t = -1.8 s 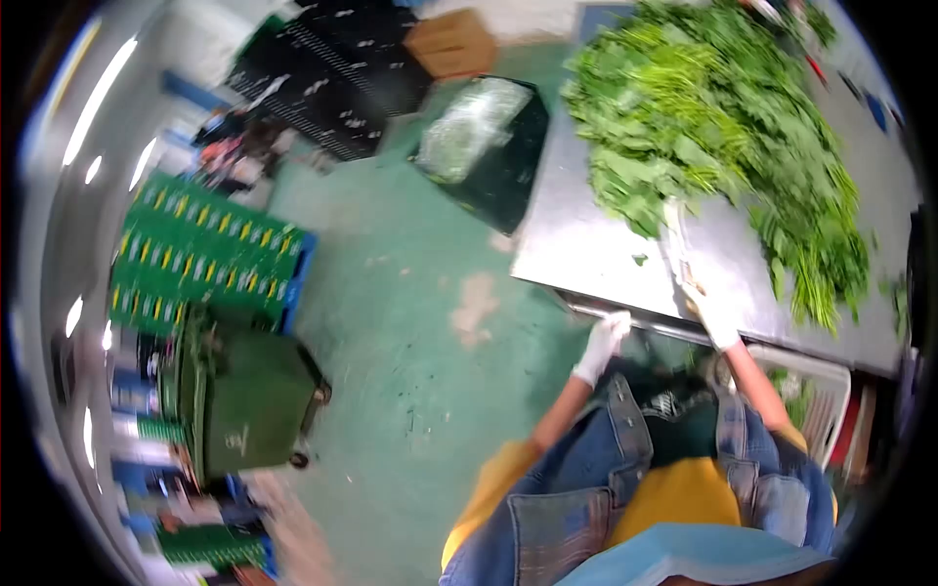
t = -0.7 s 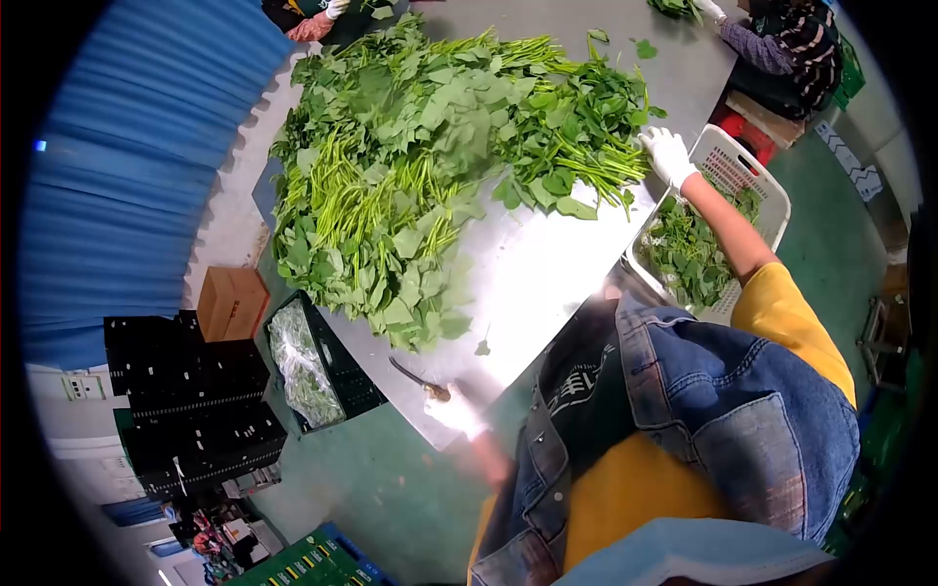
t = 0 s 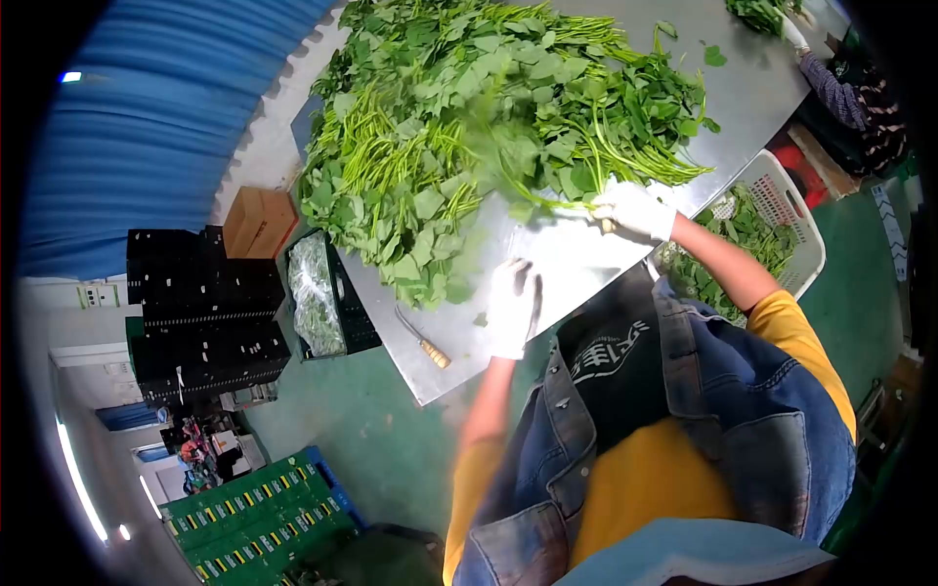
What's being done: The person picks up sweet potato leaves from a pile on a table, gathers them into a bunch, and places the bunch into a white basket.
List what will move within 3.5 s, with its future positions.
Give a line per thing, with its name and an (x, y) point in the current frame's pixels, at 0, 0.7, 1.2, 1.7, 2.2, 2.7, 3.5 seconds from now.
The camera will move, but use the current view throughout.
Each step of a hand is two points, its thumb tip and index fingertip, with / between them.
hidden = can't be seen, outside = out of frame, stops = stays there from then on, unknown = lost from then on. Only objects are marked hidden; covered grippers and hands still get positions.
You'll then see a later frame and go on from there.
bunch of sweet potato leaves: (525, 183) (498, 185) (577, 172) (538, 153) (544, 158) (539, 185) (515, 216)
left hand: (534, 279)/(526, 267) (515, 220)/(516, 207) (573, 212)/(573, 203) (568, 206)/(567, 206) (563, 208)/(571, 207) (562, 226)/(556, 225) (571, 249)/(563, 252)
right hand: (595, 213)/(596, 221) (578, 242)/(575, 227) (574, 239)/(569, 244) (707, 225)/(690, 215) (682, 218)/(664, 211) (587, 267)/(581, 248) (595, 239)/(587, 245)

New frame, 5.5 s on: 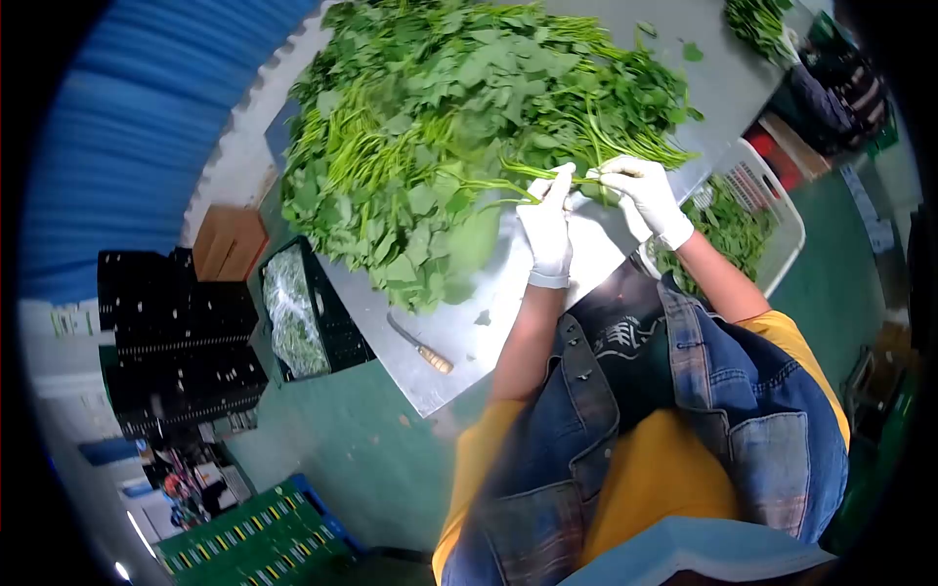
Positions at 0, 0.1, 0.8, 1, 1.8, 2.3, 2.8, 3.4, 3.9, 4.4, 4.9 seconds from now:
bunch of sweet potato leaves: (501, 183) (506, 186) (459, 223) (484, 199) (569, 160) (577, 162) (527, 148) (571, 154) (496, 188) (472, 217) (511, 170)
left hand: (566, 176)/(563, 174) (559, 180)/(559, 175) (495, 207)/(496, 195) (524, 197)/(529, 184) (617, 180)/(614, 174) (629, 196)/(625, 195) (579, 171)/(575, 173) (613, 189)/(618, 179) (530, 179)/(525, 167) (502, 193)/(505, 182) (565, 164)/(562, 154)
right hand: (606, 178)/(599, 175) (675, 162)/(664, 157) (606, 175)/(603, 180) (613, 170)/(601, 173) (620, 223)/(610, 229) (634, 206)/(625, 206) (751, 188)/(738, 178) (654, 206)/(640, 211) (691, 154)/(675, 157) (631, 137)/(623, 141) (621, 192)/(611, 206)

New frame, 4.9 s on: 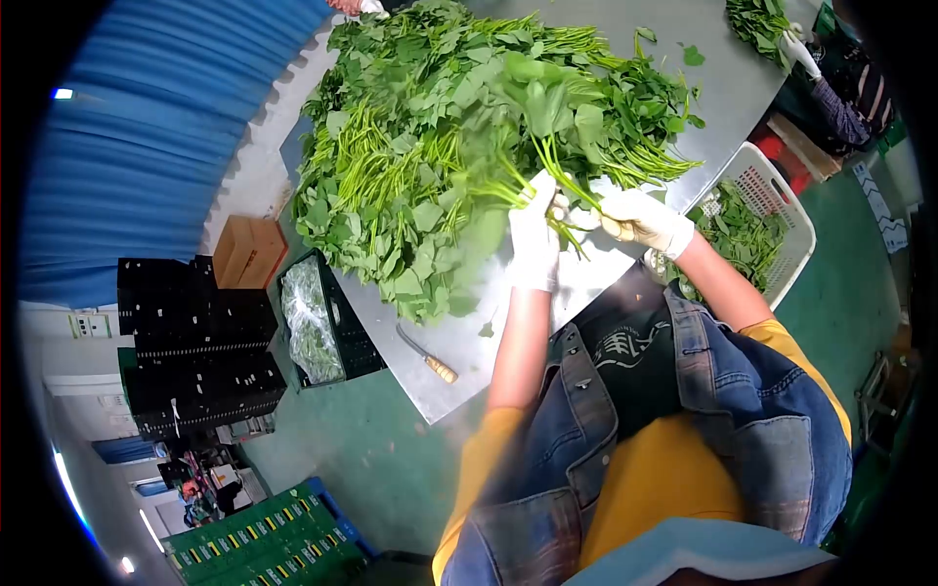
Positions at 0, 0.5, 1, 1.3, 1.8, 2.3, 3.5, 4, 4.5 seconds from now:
bunch of sweet potato leaves: (501, 190) (535, 175) (511, 179) (486, 200) (470, 229) (467, 242) (549, 184) (498, 189) (467, 227)
left hand: (553, 183)/(552, 173) (589, 184)/(584, 182) (545, 190)/(545, 191) (527, 205)/(526, 205) (496, 212)/(514, 205) (500, 221)/(516, 215) (608, 206)/(606, 200) (543, 184)/(546, 182) (507, 201)/(505, 198)
right hand: (606, 210)/(597, 224) (632, 209)/(619, 198) (686, 166)/(681, 155) (668, 168)/(664, 161) (672, 135)/(674, 134) (641, 170)/(639, 165) (617, 216)/(609, 220) (755, 185)/(739, 175) (625, 191)/(641, 191)

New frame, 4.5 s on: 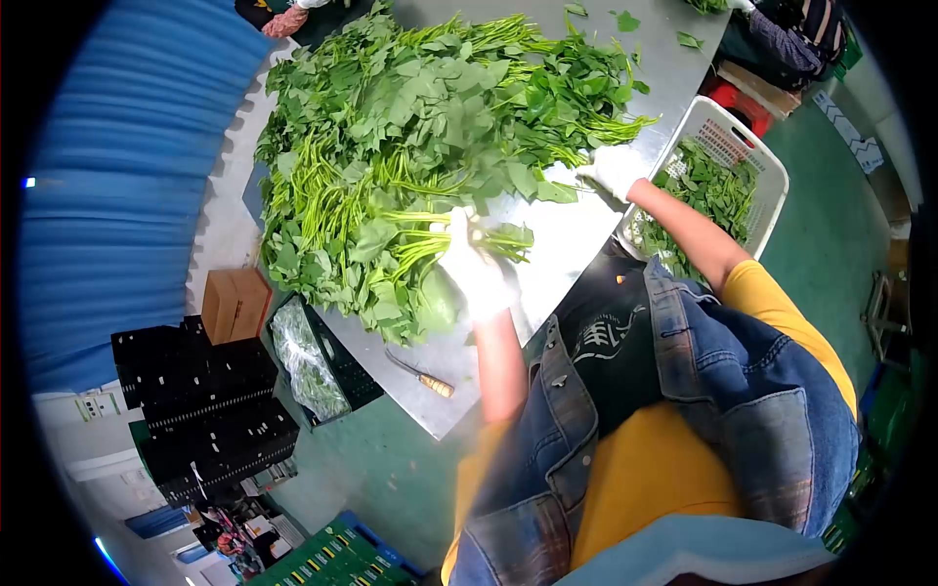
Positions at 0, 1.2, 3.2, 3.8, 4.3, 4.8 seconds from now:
bunch of sweet potato leaves: (422, 246) (450, 197) (534, 164) (505, 175) (502, 185) (419, 227)
left hand: (456, 212)/(454, 210) (504, 181)/(499, 172) (586, 189)/(582, 187) (555, 183)/(552, 180) (560, 194)/(555, 193) (444, 214)/(455, 208)
right hand: (580, 173)/(596, 170) (560, 187)/(558, 202) (621, 170)/(611, 172) (654, 167)/(636, 168) (533, 159)/(534, 157) (668, 198)/(669, 193)

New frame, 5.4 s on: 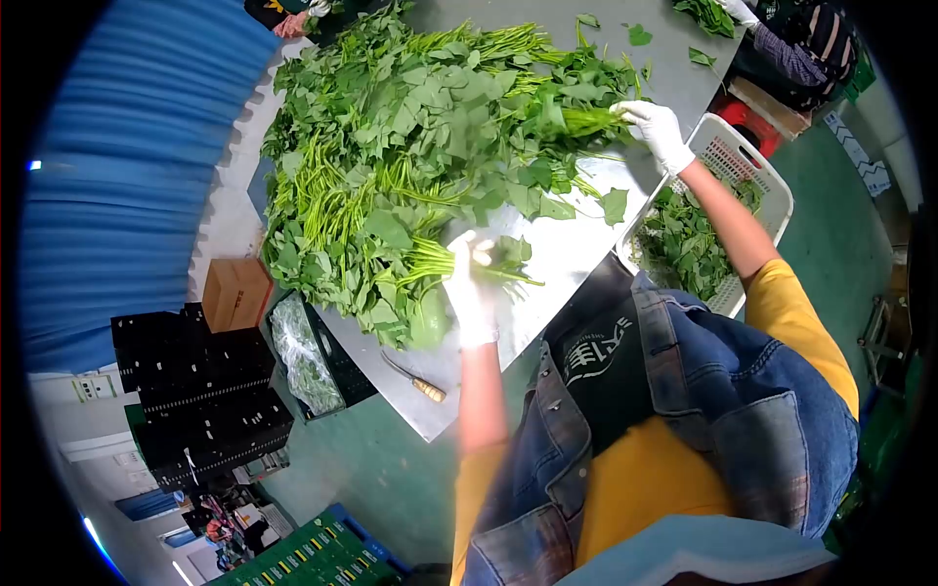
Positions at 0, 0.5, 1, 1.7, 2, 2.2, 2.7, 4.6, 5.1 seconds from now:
bunch of sweet potato leaves: (425, 259) (436, 279) (425, 268) (461, 235) (435, 243) (429, 250) (426, 268) (494, 191) (449, 204)
left hand: (462, 244)/(470, 235) (482, 255)/(487, 250) (461, 251)/(465, 239) (513, 242)/(514, 235) (486, 247)/(485, 237) (475, 250)/(465, 233) (482, 257)/(475, 252) (542, 211)/(538, 206) (491, 211)/(492, 211)
right hand: (628, 118)/(620, 108) (569, 186)/(558, 192) (535, 258)/(529, 248) (554, 258)/(545, 252) (640, 160)/(627, 161) (604, 162)/(600, 161) (524, 195)/(528, 187) (603, 189)/(595, 181) (687, 176)/(665, 166)

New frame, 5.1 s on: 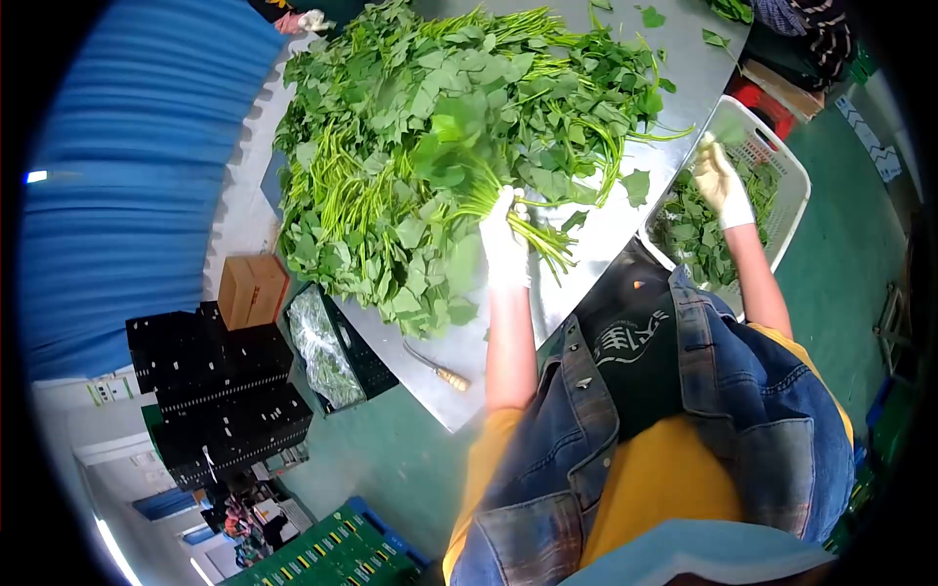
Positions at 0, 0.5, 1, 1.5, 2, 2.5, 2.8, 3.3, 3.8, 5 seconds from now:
bunch of sweet potato leaves: (472, 188) (504, 180) (467, 217) (453, 228) (495, 190) (487, 183) (537, 173) (488, 203) (487, 204) (512, 176)
left hand: (515, 194)/(516, 193) (538, 194)/(539, 194) (502, 218)/(506, 217) (504, 219)/(497, 211) (550, 195)/(541, 189) (549, 187)/(538, 183) (592, 193)/(586, 184) (541, 211)/(536, 208) (546, 197)/(538, 191) (552, 193)/(557, 183)
right hand: (710, 156)/(688, 146) (647, 201)/(634, 196) (616, 159)/(627, 168) (577, 144)/(578, 141) (562, 206)/(572, 198) (680, 144)/(661, 143) (599, 216)/(591, 210) (622, 159)/(625, 153) (573, 180)/(577, 180) (645, 176)/(627, 172)

